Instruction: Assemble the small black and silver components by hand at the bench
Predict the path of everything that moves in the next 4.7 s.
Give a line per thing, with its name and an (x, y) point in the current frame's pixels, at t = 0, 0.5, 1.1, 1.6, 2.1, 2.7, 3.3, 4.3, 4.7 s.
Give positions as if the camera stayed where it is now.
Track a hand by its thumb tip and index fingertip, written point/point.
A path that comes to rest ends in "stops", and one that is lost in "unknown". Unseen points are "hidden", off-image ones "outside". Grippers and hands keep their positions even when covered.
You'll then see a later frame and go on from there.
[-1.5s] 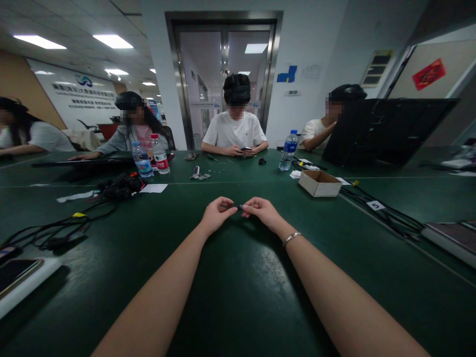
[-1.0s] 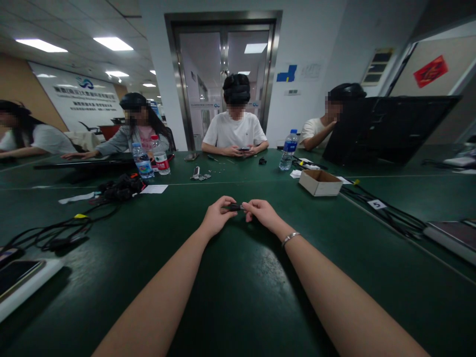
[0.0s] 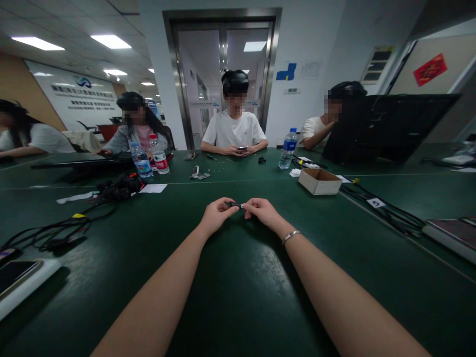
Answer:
left hand: (238, 209)/(235, 205) (233, 203)/(232, 214) (237, 212)/(236, 201) (236, 212)/(232, 199) (233, 203)/(234, 200) stops

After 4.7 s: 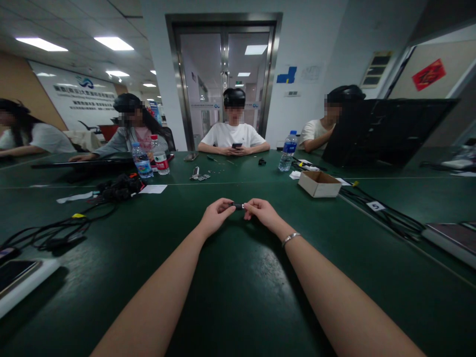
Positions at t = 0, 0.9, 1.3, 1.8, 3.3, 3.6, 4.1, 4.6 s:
small black plastic component: (237, 206) (236, 215) (238, 204) (242, 209) (245, 210) (245, 211) (242, 213) (234, 215)
small silver metal piece: (243, 206) (240, 201) (238, 199) (238, 207) (235, 209) (235, 210) (233, 211) (231, 212)
left hand: (235, 209)/(234, 205) (245, 222)/(242, 217) (240, 213)/(241, 207) (236, 209)/(239, 202) (234, 210)/(233, 204) (235, 212)/(234, 208) (233, 205)/(228, 217) (230, 203)/(230, 217)
right hand: (242, 205)/(246, 210) (240, 208)/(240, 208) (238, 211)/(236, 204) (240, 215)/(239, 209) (239, 214)/(238, 211) (239, 215)/(238, 212) (238, 217)/(236, 212) (238, 219)/(236, 217)

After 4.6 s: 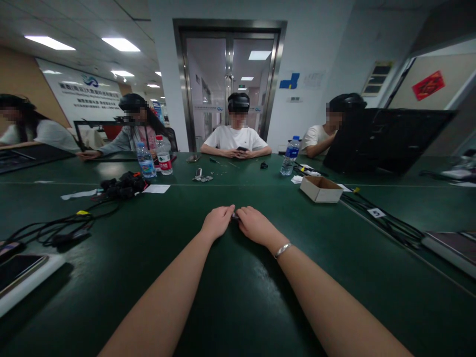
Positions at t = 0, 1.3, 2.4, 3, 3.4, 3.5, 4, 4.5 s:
small black plastic component: (238, 217) hidden hidden (409, 248) stops
small black plastic component: (71, 240) (71, 240) (90, 230) (238, 208) (244, 210) stops
small silver metal piece: (234, 214) hidden hidden (232, 203) (229, 202) (227, 202) (232, 205) (232, 207)
left hand: (233, 205)/(233, 219) (138, 219)/(140, 213) (97, 230)/(98, 232) (236, 207)/(234, 203) (234, 203)/(231, 204) (231, 203)/(228, 204) (234, 207)/(231, 203) (234, 208)/(233, 203)
right hand: (241, 221)/(238, 219) (387, 234)/(391, 240) (334, 227)/(337, 219) (233, 214)/(234, 209) (236, 216)/(237, 212) stops

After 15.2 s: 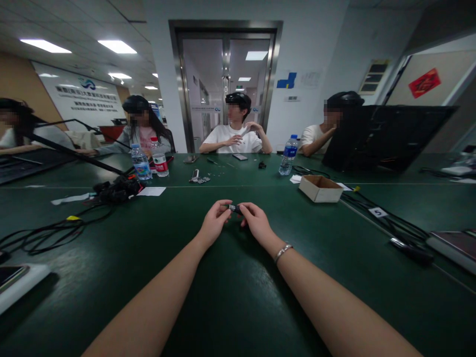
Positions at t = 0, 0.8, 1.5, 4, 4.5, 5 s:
small black plastic component: (413, 251) (413, 251) (413, 251) (229, 228) stops
small black plastic component: (238, 209) (234, 211) (143, 223) hidden hidden hidden
small silver metal piece: (231, 207) (233, 207) (147, 220) hidden hidden hidden
left hand: (232, 210)/(232, 204) (236, 209)/(236, 209) (154, 218)/(148, 222) unknown
right hand: (240, 206)/(238, 207) (228, 222)/(235, 216) (230, 219)/(231, 217) (223, 231)/(222, 226) stops

